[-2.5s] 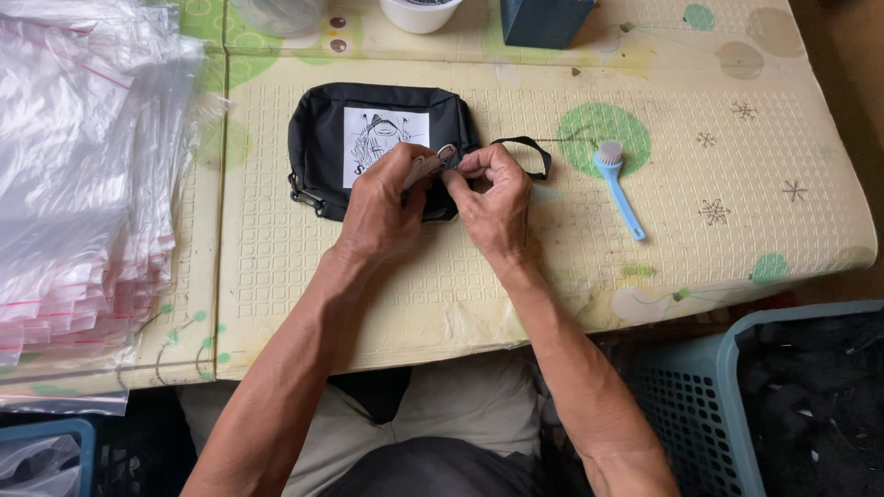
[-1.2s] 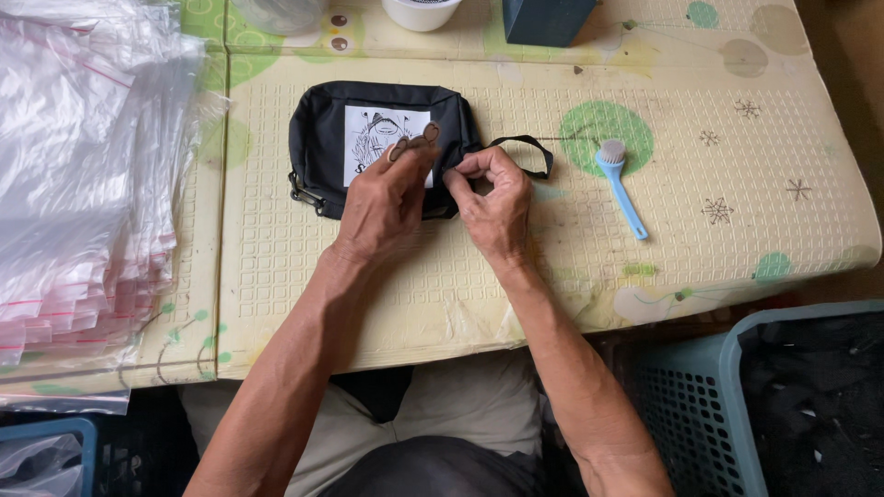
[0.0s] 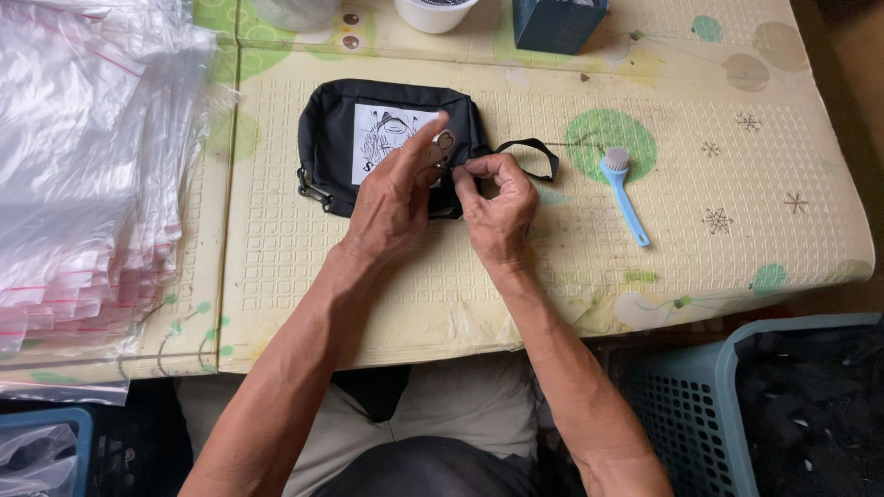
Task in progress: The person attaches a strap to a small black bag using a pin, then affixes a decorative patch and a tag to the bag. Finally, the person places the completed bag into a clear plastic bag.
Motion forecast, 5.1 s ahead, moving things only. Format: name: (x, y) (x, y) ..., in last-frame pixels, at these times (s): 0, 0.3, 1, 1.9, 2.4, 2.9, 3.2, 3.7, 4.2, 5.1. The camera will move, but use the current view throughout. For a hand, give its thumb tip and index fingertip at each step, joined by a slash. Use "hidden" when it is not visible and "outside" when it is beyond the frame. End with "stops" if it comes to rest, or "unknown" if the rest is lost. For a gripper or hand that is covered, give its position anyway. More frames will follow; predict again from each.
skull and crossbones patch: (438, 149) (434, 163) (451, 166) (445, 186) (444, 187) (448, 189) (447, 190) (447, 189) (454, 203) (462, 199)
left hand: (429, 172)/(442, 119) (431, 181)/(422, 124) (440, 182)/(452, 162) (441, 171)/(451, 154) (445, 169)/(451, 143) (444, 172)/(437, 156) (444, 169)/(446, 149) (447, 173)/(441, 143) (449, 180)/(452, 169) (463, 188)/(462, 169)
right hand: (459, 170)/(467, 170) (458, 170)/(465, 172) (460, 170)/(469, 172) (465, 174)/(467, 177) (465, 173)/(466, 176) (466, 175)/(466, 178) (466, 175)/(466, 176) (462, 175)/(466, 176) (481, 175)/(485, 157) (472, 183)/(473, 168)

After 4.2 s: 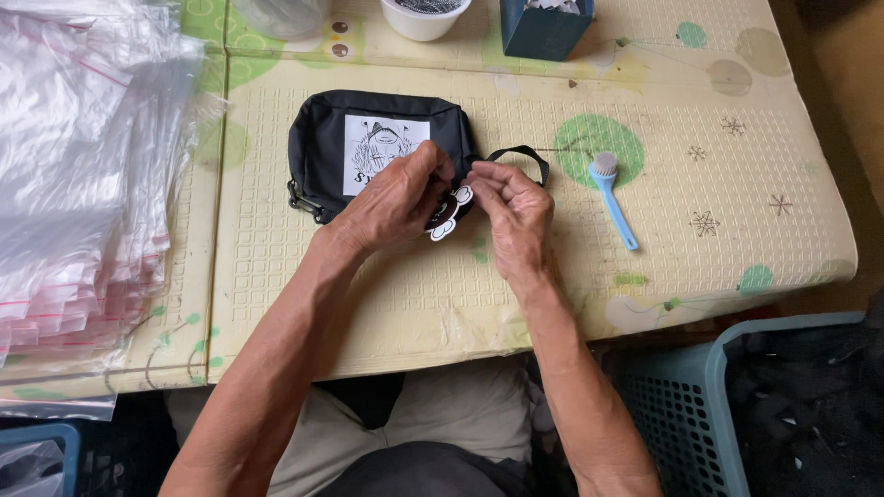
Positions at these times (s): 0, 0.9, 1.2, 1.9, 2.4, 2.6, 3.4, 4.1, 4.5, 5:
skull and crossbones patch: (445, 210) (453, 206) (446, 212) (441, 196) (439, 189) stops
left hand: (440, 187)/(443, 176) (453, 195)/(453, 177) (463, 229)/(455, 189) (454, 212)/(457, 200) (449, 205)/(454, 199) stops
right hand: (472, 182)/(475, 163) (463, 190)/(464, 175) (460, 194)/(464, 180) (461, 194)/(464, 180) (457, 193)/(463, 181) (471, 189)/(471, 178) (462, 202)/(460, 184) (466, 201)/(468, 204) (470, 199)/(469, 203) (462, 205)/(471, 188)

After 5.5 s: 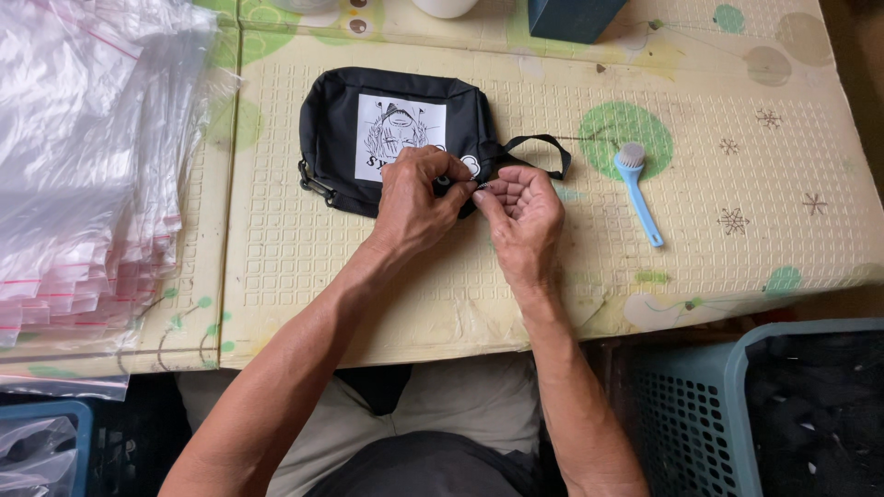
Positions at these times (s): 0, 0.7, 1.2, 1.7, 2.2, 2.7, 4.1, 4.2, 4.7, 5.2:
right hand: (479, 190)/(502, 173) (476, 188)/(481, 183) (489, 185)/(485, 188) (485, 183)/(485, 187) (477, 182)/(480, 189) stops

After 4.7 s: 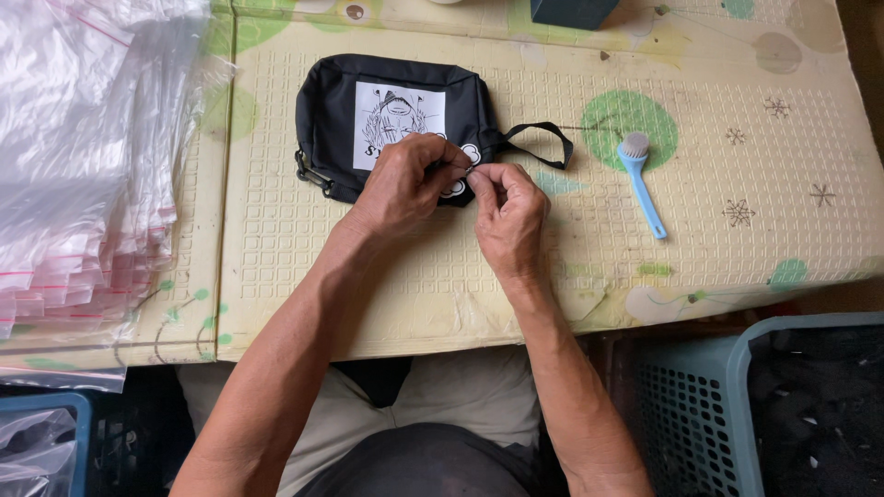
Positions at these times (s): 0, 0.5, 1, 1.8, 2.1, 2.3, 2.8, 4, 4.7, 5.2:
left hand: (459, 171)/(463, 171) (459, 164)/(462, 170) (462, 166)/(461, 172) (463, 174)/(457, 174) (460, 170)/(456, 173) (459, 167)/(456, 171) (462, 176)/(462, 173) (467, 193)/(472, 160) (465, 176)/(465, 137) (476, 186)/(476, 177)
right hand: (476, 171)/(475, 177) (475, 170)/(475, 176) (474, 169)/(474, 177) (475, 166)/(472, 180) (484, 170)/(477, 183) (480, 176)/(476, 179) (480, 170)/(475, 167) (491, 171)/(483, 177) (499, 169)/(493, 174) (485, 171)/(483, 174)

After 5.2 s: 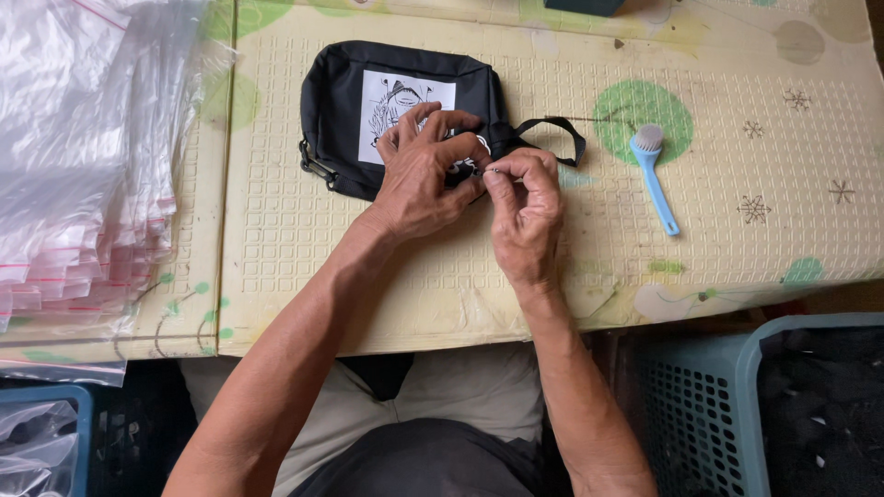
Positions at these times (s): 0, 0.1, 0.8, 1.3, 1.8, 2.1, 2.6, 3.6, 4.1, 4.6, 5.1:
small black bag with white print: (402, 119) (402, 119) (402, 119) (403, 120) (401, 117) (401, 119) (405, 120) (414, 135) stops
skull and crossbones patch: (461, 162) (462, 160) (457, 165) (449, 163) (444, 157) (448, 157) (458, 168) stops
left hand: (484, 181)/(484, 171) (485, 178)/(482, 171) (472, 183)/(479, 140) (459, 169)/(473, 123) (451, 162)/(431, 86) (456, 161)/(427, 76) (346, 87)/(325, 71) (345, 116)/(339, 104) (339, 118)/(339, 107) stops
right hand: (495, 165)/(493, 168) (492, 167)/(487, 171) (511, 163)/(507, 167) (491, 139)/(492, 138) (468, 147)/(476, 136) (492, 137)/(481, 133) (499, 132)/(503, 119) (486, 132)/(516, 122) outside outside outside

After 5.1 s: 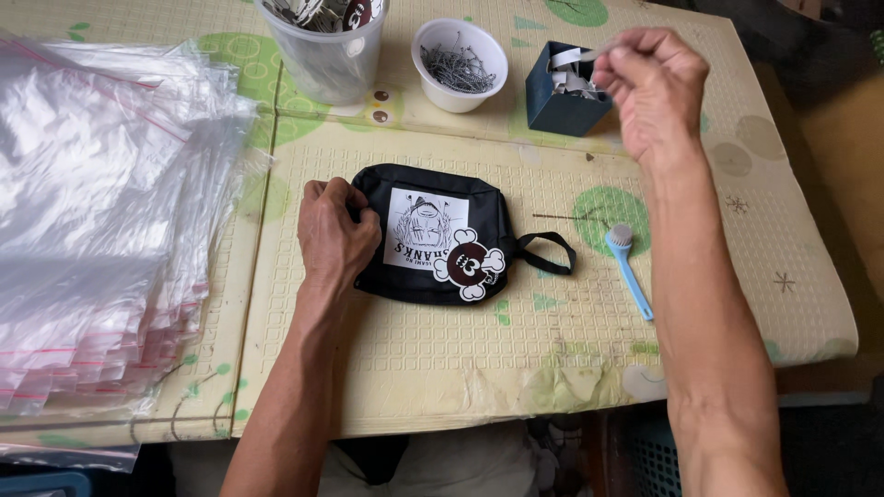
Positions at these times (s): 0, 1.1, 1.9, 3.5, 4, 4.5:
white NAWRI tag: (594, 55) (423, 220) (412, 217) (423, 232) stops
left hand: (360, 215)/(359, 207) (371, 207)/(361, 204) (411, 219)/(399, 196) (356, 213)/(373, 195) (358, 208)/(368, 195) (351, 204)/(343, 190)
right hand: (611, 60)/(618, 41) (439, 214)/(433, 212) (421, 223)/(418, 217) (462, 433)/(441, 442) unknown

